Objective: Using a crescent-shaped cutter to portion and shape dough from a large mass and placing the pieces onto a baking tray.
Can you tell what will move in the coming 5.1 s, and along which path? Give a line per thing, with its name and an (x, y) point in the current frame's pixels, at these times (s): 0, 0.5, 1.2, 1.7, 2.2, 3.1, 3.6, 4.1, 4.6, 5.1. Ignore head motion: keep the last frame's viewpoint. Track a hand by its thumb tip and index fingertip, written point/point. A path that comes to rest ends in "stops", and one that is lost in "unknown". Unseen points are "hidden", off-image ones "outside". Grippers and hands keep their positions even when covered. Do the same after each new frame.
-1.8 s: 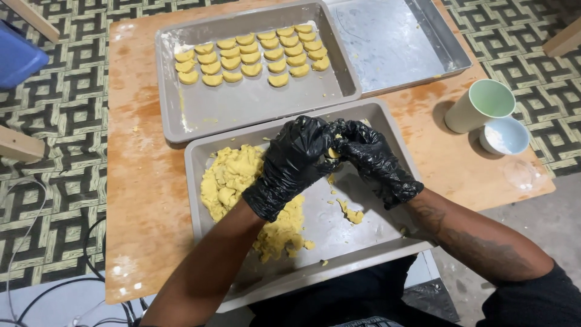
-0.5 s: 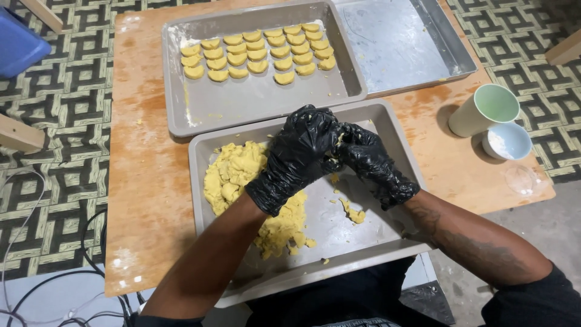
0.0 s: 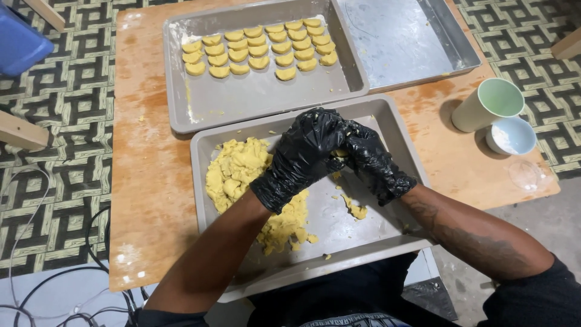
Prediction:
metal crescent cutter: (338, 150) (339, 133) (334, 115) (335, 116) (338, 117) stops
crescent dough piece: (339, 153) (342, 136) (363, 127) (359, 124) (358, 122) (364, 126) stops
small lump of dough scraps: (356, 210) (356, 210) (356, 210) (356, 210) (356, 210) (356, 210) (354, 213) (353, 215) (338, 222) (325, 228)
left hand: (346, 160)/(344, 137) (353, 152)/(346, 113) (352, 129)/(345, 90) (353, 130)/(342, 93) (353, 131)/(346, 96) (353, 131)/(344, 94) (349, 135)/(342, 100) (351, 135)/(343, 100) stops
right hand: (334, 132)/(333, 131) (337, 121)/(330, 116) (364, 121)/(357, 112) (361, 130)/(368, 115) (351, 133)/(357, 107) (336, 185)/(338, 169) (329, 214)/(332, 197) (346, 223)/(340, 201) (309, 239)/(300, 216) (328, 238)/(320, 217)

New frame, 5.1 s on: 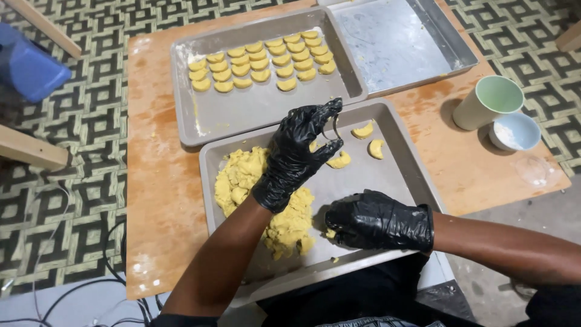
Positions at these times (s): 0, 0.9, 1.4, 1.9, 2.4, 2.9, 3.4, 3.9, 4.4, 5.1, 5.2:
metal crescent cutter: (331, 128) (330, 132) (317, 122) (314, 120) (319, 124) (323, 125) (332, 129) (347, 169) (340, 196) (347, 189) hidden
small lump of dough scraps: (331, 233) (354, 210) (396, 176) (365, 173) (363, 182) (361, 189) (373, 174) (384, 175) (386, 183) (376, 163) (377, 172)
left hand: (348, 138)/(338, 106) (343, 142)/(333, 110) (335, 130)/(321, 97) (333, 129)/(318, 96) (339, 133)/(322, 98) (340, 136)/(329, 100) (348, 140)/(339, 106) (350, 187)/(355, 148) (340, 208)/(338, 183) (347, 204)/(345, 180) (348, 202)/(346, 183)
right hand: (333, 244)/(324, 223) (337, 204)/(328, 198) (384, 161)/(385, 167) (355, 178)/(350, 160) (303, 216)/(297, 191) (343, 184)/(342, 179) (366, 180)/(370, 178) (367, 175)/(380, 174) (370, 153)/(378, 170) (362, 159)/(367, 167) (392, 175)/(365, 153)

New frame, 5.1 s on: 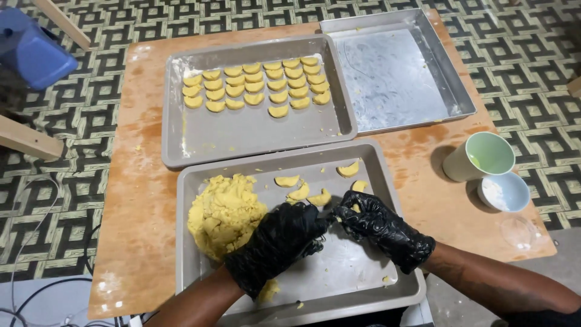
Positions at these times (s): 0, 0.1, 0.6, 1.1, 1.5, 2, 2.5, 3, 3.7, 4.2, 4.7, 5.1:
metal crescent cutter: (322, 232) hidden hidden hidden hidden hidden hidden hidden hidden (321, 234) (310, 237) (315, 233)
small lump of dough scraps: (354, 211) (352, 223) (352, 218) (346, 221) (359, 235) (373, 233) (380, 213) (374, 227) (343, 230) (324, 242) (313, 246) (318, 237)
left hand: (320, 247)/(321, 222) (321, 245)/(321, 225) (325, 234)/(317, 222) (313, 239)/(310, 235) (312, 244)/(310, 236) (312, 245)/(315, 236) (310, 245)/(318, 232) (313, 245)/(317, 232) (310, 241)/(319, 231) (310, 242)/(308, 241) (302, 235)/(308, 222) (307, 238)/(304, 234)
right hand: (339, 206)/(344, 214) (364, 231)/(342, 201) (333, 217)/(337, 216) (331, 219)/(328, 204) (352, 213)/(348, 209) (361, 198)/(358, 218) (381, 193)/(365, 203) (371, 204)/(361, 214) (331, 226)/(335, 207) (318, 243)/(317, 228) (307, 246)/(303, 231) (303, 249)/(302, 233)

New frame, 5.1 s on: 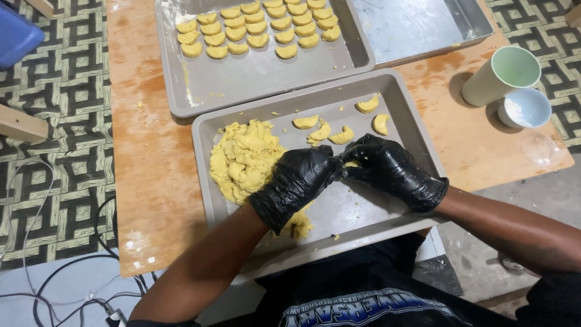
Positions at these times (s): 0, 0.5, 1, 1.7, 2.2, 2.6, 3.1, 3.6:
metal crescent cutter: (340, 170) (340, 169) (342, 172) (345, 176) (345, 173) (347, 170) (349, 174) (352, 177)
small lump of dough scraps: (350, 165) (348, 162) (367, 152) (371, 157) (357, 164) (354, 165) (365, 162) (378, 158)
left hand: (333, 175)/(330, 172) (333, 173)/(329, 170) (337, 175)/(334, 165) (331, 184)/(337, 159) (343, 184)/(350, 154) (352, 185)/(347, 165) (351, 190)/(346, 166) (355, 194)/(365, 152)
right hand: (336, 180)/(332, 164) (340, 168)/(341, 155) (352, 155)/(353, 148) (363, 158)/(364, 147) (341, 177)/(351, 167) (344, 171)/(351, 162) (353, 165)/(353, 157) (378, 179)/(365, 169)

